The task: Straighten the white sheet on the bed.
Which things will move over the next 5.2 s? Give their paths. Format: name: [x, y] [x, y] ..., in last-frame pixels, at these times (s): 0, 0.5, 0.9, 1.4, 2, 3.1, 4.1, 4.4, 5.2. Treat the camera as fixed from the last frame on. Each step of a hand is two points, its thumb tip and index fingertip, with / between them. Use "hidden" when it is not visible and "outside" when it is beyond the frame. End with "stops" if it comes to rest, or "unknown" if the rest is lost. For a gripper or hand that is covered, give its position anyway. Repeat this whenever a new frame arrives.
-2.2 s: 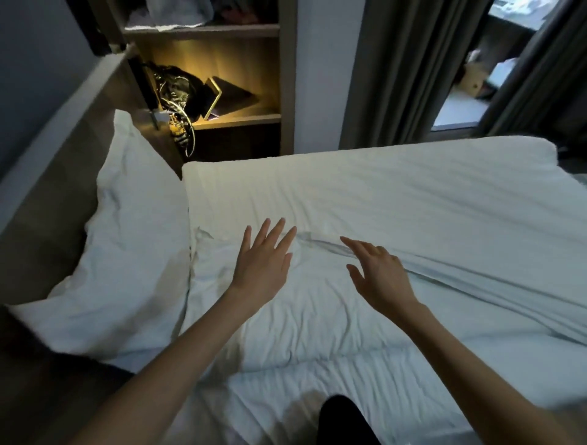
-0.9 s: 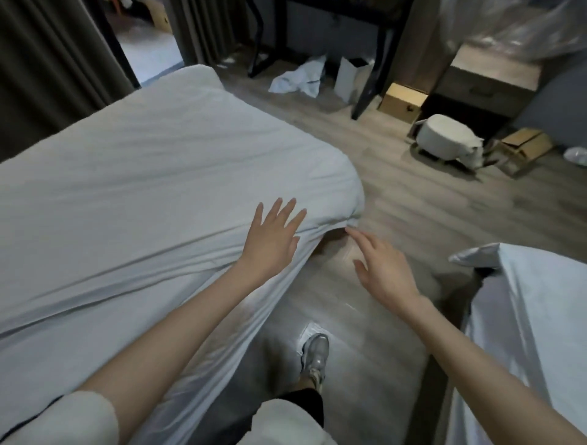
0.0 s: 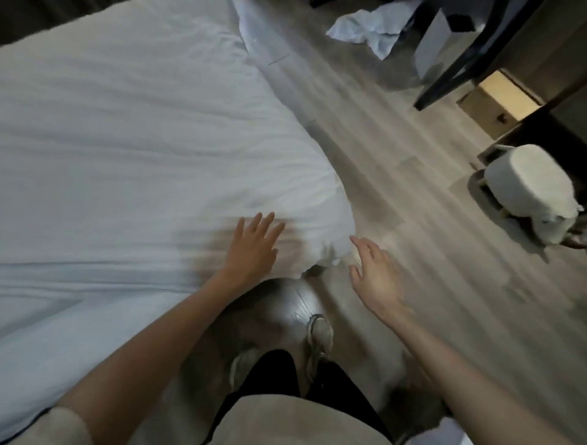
white sheet (duvet): [128, 156] [128, 156] [218, 217] [203, 210] [127, 149] [150, 42] [151, 8] outside outside
left hand: [276, 243]/[282, 216] [272, 271]/[276, 244] [269, 275]/[280, 245] [271, 263]/[273, 251] [240, 190]/[257, 176] [282, 88]/[241, 116] [266, 16]/[233, 39] [285, 9]/[260, 28] outside
right hand: [355, 269]/[355, 239] [322, 259]/[325, 237] [292, 273]/[309, 243] [320, 258]/[316, 248] [322, 188]/[314, 181] outside/[243, 5] outside outside outside

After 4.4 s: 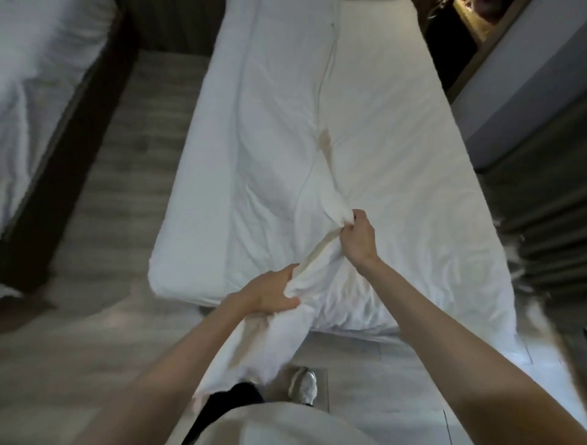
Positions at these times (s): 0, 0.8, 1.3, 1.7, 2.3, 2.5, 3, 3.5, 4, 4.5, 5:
white sheet (duvet): [344, 161] [389, 205] [358, 179] [358, 179] [358, 179] [358, 179] [342, 206] [337, 215] [345, 210] [360, 210] [356, 210]
left hand: [303, 301]/[301, 265] [373, 392]/[364, 342] [400, 401]/[380, 368] [287, 399]/[278, 361] [219, 372]/[225, 340] [229, 350]/[233, 324] [239, 343]/[241, 326] [226, 366]/[231, 364] [242, 355]/[241, 348] [249, 348]/[259, 338] [255, 353]/[260, 344]
right hand: [351, 227]/[348, 217] [400, 279]/[388, 266] [443, 317]/[434, 310] [387, 333]/[377, 326] [290, 347]/[284, 339] [279, 333]/[275, 322] [267, 329]/[269, 311] [273, 347]/[266, 346] [293, 352]/[284, 341] [332, 355]/[329, 347] [334, 347]/[330, 336]

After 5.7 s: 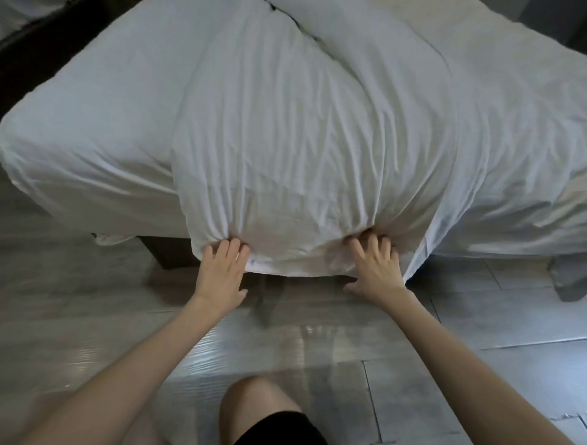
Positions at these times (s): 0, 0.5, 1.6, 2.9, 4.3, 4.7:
white sheet (duvet): [367, 101] [273, 134] stops
left hand: [241, 294]/[236, 258] [255, 149]/[268, 130] unknown
right hand: [347, 287]/[352, 243] [399, 156]/[398, 135] unknown

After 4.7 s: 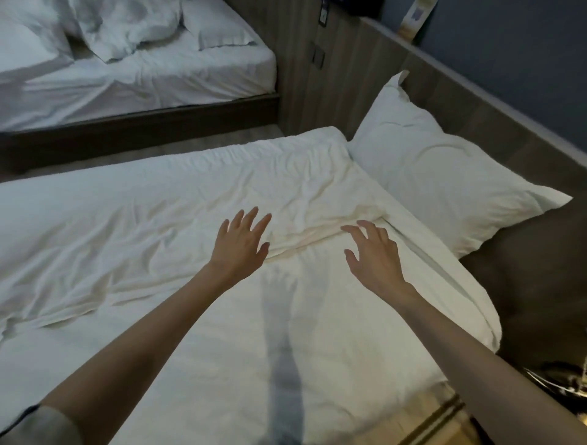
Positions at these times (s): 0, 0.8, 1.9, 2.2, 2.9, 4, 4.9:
white sheet (duvet): [211, 303] [211, 303] [285, 232] [308, 218] [202, 313] stops
left hand: [269, 241]/[267, 209] [302, 229]/[297, 204] [286, 237]/[291, 220] [314, 220]/[317, 206] [341, 225]/[333, 207] outside unknown
right hand: [348, 248]/[346, 225] [368, 226]/[361, 205] [357, 212]/[336, 210] [381, 187]/[366, 189] [376, 223]/[360, 207] [80, 309]/[36, 287] outside

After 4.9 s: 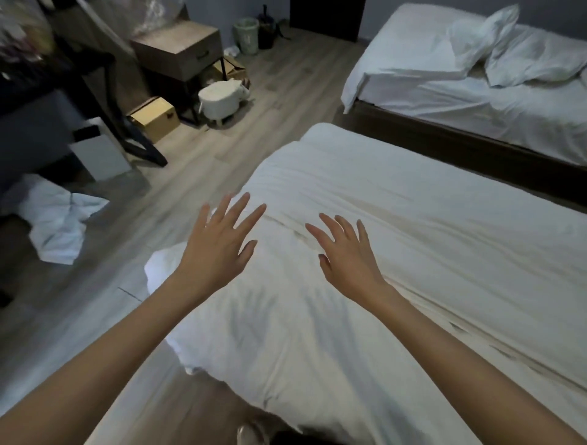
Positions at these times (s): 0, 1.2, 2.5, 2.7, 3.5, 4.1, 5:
white sheet (duvet): [422, 303] [422, 303] [422, 303] [422, 303] [314, 171] [318, 212] [319, 172]
left hand: [250, 243]/[256, 206] [151, 88]/[165, 74] [318, 113]/[335, 113] [326, 133]/[341, 134] [316, 149]/[330, 149] [306, 171]/[321, 170] [320, 144]/[314, 138]
right hand: [324, 254]/[311, 223] [194, 128]/[201, 104] [288, 167]/[303, 175] [287, 181]/[297, 193] [278, 160]/[283, 167] [264, 217]/[257, 238] [290, 166]/[296, 173]

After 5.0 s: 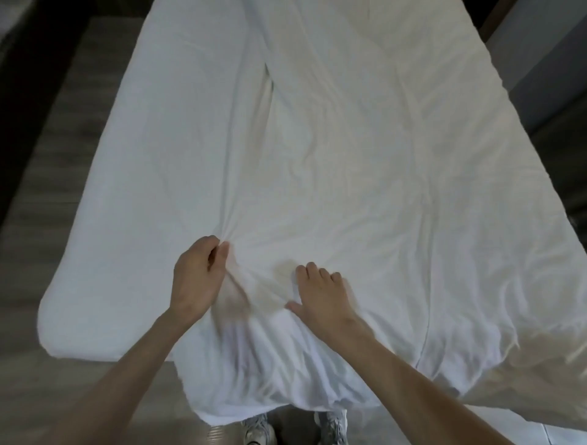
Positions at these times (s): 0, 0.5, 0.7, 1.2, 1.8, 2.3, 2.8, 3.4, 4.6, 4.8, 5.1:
white sheet (duvet): [381, 165] [360, 162] [360, 167] [357, 174] [369, 181] [373, 186] [376, 183] [381, 147] stops
left hand: [223, 242]/[211, 264] [179, 268]/[185, 287] [191, 289]/[199, 295] [178, 326]/[196, 348] [198, 344]/[182, 325] [258, 324]/[247, 293] [307, 333]/[300, 292] [297, 338]/[289, 294] outside outside [59, 191]/[105, 154]
right hand: [285, 300]/[300, 277] [239, 302]/[251, 310] [262, 301]/[269, 299] [295, 320]/[288, 311] [352, 354]/[365, 326] [427, 319]/[436, 313] [364, 353]/[372, 308] [397, 357]/[389, 314] outside outside/[196, 394] [159, 298]/[204, 279]

